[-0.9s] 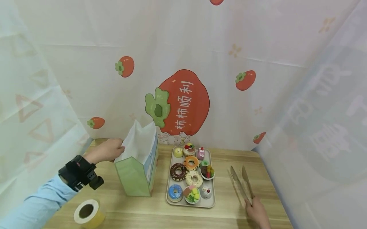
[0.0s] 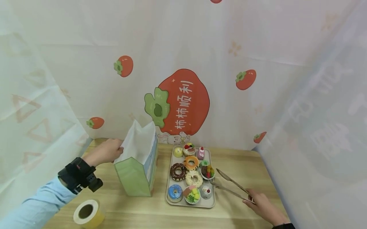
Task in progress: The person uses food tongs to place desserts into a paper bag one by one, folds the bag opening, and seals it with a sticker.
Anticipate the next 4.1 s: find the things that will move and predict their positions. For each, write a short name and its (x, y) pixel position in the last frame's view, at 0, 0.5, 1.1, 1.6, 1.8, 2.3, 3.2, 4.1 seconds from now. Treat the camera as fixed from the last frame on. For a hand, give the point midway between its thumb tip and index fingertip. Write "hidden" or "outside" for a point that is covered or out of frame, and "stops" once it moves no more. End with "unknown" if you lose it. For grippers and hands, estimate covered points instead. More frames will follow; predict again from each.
metal food tongs: (232, 187) (226, 180) (226, 179) (234, 176) (233, 172) (218, 156) (166, 139) (146, 149)
chocolate and fruit dessert cup: (208, 172) (208, 172) (209, 170) (215, 163) (213, 158) (195, 142) (142, 136) (132, 156)
left hand: (120, 147) (122, 145) (122, 145) (123, 143) (123, 146) (121, 149) (118, 153) (114, 153)
right hand: (242, 199) (235, 191) (236, 188) (244, 189) (244, 187) (231, 170) (182, 143) (156, 150)

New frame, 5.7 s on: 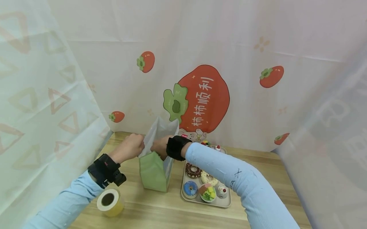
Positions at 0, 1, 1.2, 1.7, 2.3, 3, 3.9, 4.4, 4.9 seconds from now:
metal food tongs: hidden (178, 140) (184, 142) (227, 172) (246, 195) (240, 193) (253, 182) (250, 172) (230, 149)
small white cake with cherry: (222, 191) (222, 191) (222, 191) (222, 191) (222, 191) (223, 192) (229, 176) (225, 161) (201, 137)
right hand: (158, 157) (187, 142) (199, 149) (239, 181) (256, 201) (253, 202) (265, 191) (264, 181) (244, 158)

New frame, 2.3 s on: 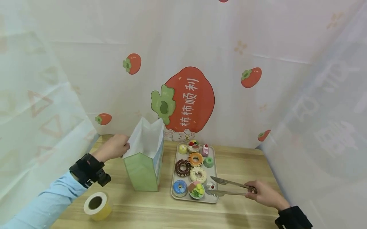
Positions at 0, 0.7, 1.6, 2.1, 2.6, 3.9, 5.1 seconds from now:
metal food tongs: (231, 188) (226, 187) (237, 176) (234, 166) (215, 145) (146, 147) hidden
small white cake with cherry: (211, 187) (210, 187) (215, 172) (211, 158) (188, 136) hidden hidden
right hand: (240, 193) (237, 195) (247, 183) (247, 174) (227, 153) (150, 142) (144, 152)

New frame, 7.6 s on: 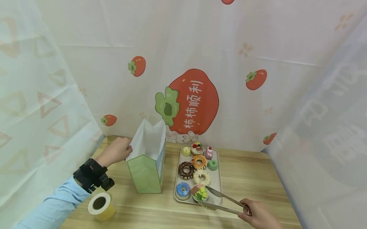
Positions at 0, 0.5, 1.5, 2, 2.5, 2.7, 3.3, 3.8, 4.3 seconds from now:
metal food tongs: (224, 202) (220, 202) (225, 200) (220, 184) (195, 151) (186, 139) (166, 143) (158, 145) (153, 150)
dessert cup with yellow-green fruit: (200, 193) (200, 193) (204, 186) (200, 165) (176, 134) (164, 126) (150, 145) (149, 149) (147, 152)
right hand: (236, 213) (229, 213) (237, 214) (234, 203) (209, 167) (199, 155) (176, 147) (163, 141) (153, 141)

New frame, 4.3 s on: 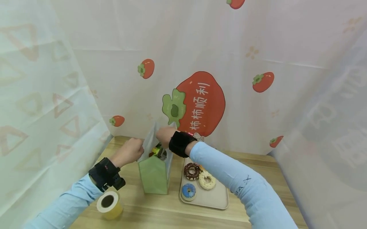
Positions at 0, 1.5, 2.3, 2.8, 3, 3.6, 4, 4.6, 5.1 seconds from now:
metal food tongs: (161, 149) (179, 135) (215, 188) (209, 195) (208, 195) (214, 191) (220, 176) (200, 140) (179, 137)
dessert cup with yellow-green fruit: (155, 151) (165, 154) stops
blue frosted donut: (188, 191) (188, 191) (188, 191) (188, 191) (189, 188) (193, 181) (196, 159) (174, 128) (159, 137)
right hand: (161, 141) (188, 140) (225, 196) (218, 205) (216, 207) (224, 207) (231, 193) (212, 156) (190, 144)

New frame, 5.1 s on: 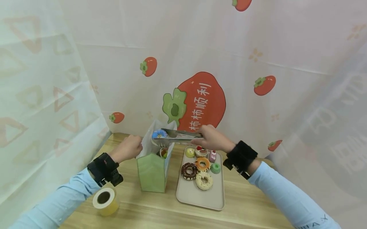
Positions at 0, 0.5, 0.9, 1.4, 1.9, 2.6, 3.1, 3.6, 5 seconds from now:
metal food tongs: (179, 136) (164, 143) (155, 147) (158, 145) (160, 143) (198, 142) (224, 177) (224, 185) (224, 188)
blue frosted donut: (159, 135) (159, 146) (152, 149) hidden hidden hidden hidden hidden hidden
right hand: (190, 144) (172, 140) (158, 143) (157, 146) (166, 143) (207, 152) (233, 188) (233, 197) (232, 204)

